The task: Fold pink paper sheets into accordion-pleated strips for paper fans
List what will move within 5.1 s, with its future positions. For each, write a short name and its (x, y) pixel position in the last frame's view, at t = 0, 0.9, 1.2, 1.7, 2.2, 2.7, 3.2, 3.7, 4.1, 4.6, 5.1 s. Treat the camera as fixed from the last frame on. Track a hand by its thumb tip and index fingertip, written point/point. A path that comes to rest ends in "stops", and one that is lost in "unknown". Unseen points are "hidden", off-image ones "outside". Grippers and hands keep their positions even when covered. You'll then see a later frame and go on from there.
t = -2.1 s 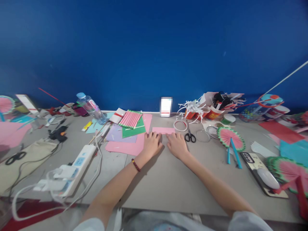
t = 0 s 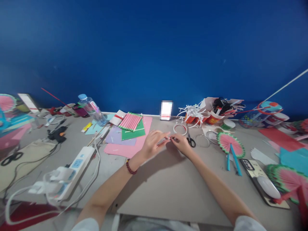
folded pink paper strip: (165, 139) (165, 136) (162, 133) (162, 137) (162, 132) (163, 132) (167, 132) (165, 134) stops
left hand: (167, 141)/(170, 134) (160, 134)/(165, 127) (153, 129)/(154, 120) (151, 130)/(152, 122) (155, 129)/(156, 130) (162, 136)/(161, 140) (159, 137)/(162, 134) (157, 134)/(157, 132) (153, 133)/(155, 134) (153, 137)/(154, 140) (154, 136)/(154, 137)
right hand: (171, 139)/(168, 138) (171, 139)/(169, 139) (173, 135)/(172, 135) (173, 136)/(172, 137) (172, 135)/(170, 135) (166, 144)/(163, 140) (175, 134)/(171, 133) (176, 133)/(175, 133) (175, 134)/(172, 134) (174, 138)/(173, 139) (174, 136)/(172, 135)

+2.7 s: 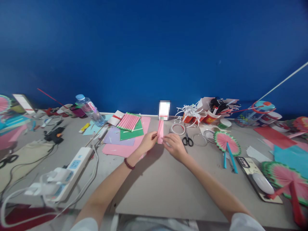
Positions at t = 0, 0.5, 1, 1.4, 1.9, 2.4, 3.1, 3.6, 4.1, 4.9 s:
left hand: (160, 135)/(159, 140) (157, 136)/(160, 133) (155, 134)/(155, 132) (151, 133)/(153, 134) (151, 137)/(152, 140) (152, 135)/(153, 137) stops
right hand: (164, 143)/(161, 139) (173, 134)/(169, 132) (174, 132)/(173, 132) (173, 134)/(170, 133) (172, 137)/(171, 139) (172, 136)/(170, 134) (172, 135)/(170, 135) (171, 135)/(169, 135) (171, 137)/(170, 137) (170, 138)/(169, 138)

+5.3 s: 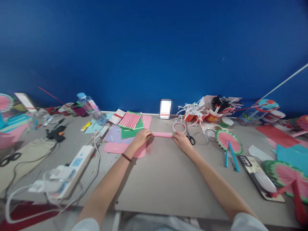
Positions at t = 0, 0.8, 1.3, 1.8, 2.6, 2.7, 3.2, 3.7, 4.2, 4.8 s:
folded pink paper strip: (162, 135) (161, 134) (162, 135) (162, 135) (162, 135) (162, 135) (163, 135) (165, 138) (168, 138) (168, 139)
left hand: (153, 135)/(153, 137) (150, 138)/(151, 139) (150, 140)/(152, 140) (156, 144)/(156, 136) (159, 145)/(161, 136) (159, 145)/(161, 136) (159, 138)/(159, 136) (166, 135)/(168, 135) stops
right hand: (172, 137)/(171, 138) (174, 137)/(173, 139) (174, 140)/(172, 141) (172, 144)/(169, 138) (170, 144)/(166, 137) (171, 143)/(166, 137) (171, 137)/(170, 137) (170, 133)/(169, 129) (171, 135)/(170, 133) (170, 137)/(170, 137)

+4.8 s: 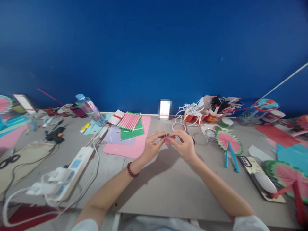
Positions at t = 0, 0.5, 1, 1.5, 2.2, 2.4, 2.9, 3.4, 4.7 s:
folded pink paper strip: (167, 140) (168, 142) (167, 144) (168, 150) (166, 155) (168, 154) (169, 153) (166, 152) (171, 144)
left hand: (166, 138)/(168, 135) (166, 137)/(168, 136) (165, 138)/(168, 137) (167, 137)/(168, 136) (170, 138)/(170, 141) (171, 140)/(172, 141) (172, 141)/(171, 146) stops

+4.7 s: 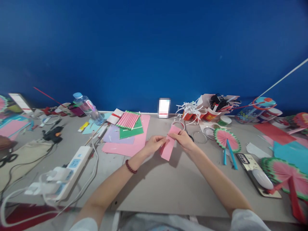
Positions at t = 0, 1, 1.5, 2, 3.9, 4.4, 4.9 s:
folded pink paper strip: (170, 142) (171, 141) (171, 140) (170, 141) (172, 145) (174, 142) (176, 138)
left hand: (170, 139)/(171, 142) (169, 139)/(171, 143) (169, 138)/(166, 148) (168, 138)/(168, 145) (171, 142)/(171, 146) (172, 143)/(170, 150) (172, 142)/(172, 143)
right hand: (168, 135)/(168, 136) (167, 135)/(169, 137) (168, 134)/(169, 136) (167, 135)/(168, 137) (174, 127)/(173, 131) (177, 125)/(177, 129) (183, 122)/(180, 125)

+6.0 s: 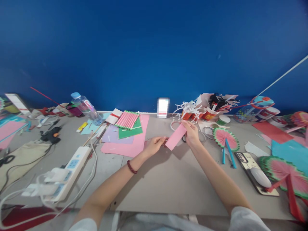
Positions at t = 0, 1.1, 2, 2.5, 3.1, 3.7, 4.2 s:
folded pink paper strip: (176, 137) (177, 139) (164, 133) (164, 135) (163, 133) (164, 134) (164, 136)
left hand: (168, 138)/(171, 139) (172, 147)/(172, 145) (160, 135)/(163, 133) (159, 137)/(160, 135) (155, 133)/(156, 132) (158, 138)/(157, 136) (158, 140)/(156, 141)
right hand: (182, 121)/(182, 124) (182, 122)/(184, 128) (171, 129)/(173, 121) (172, 130)/(172, 131) (173, 128)/(173, 129) stops

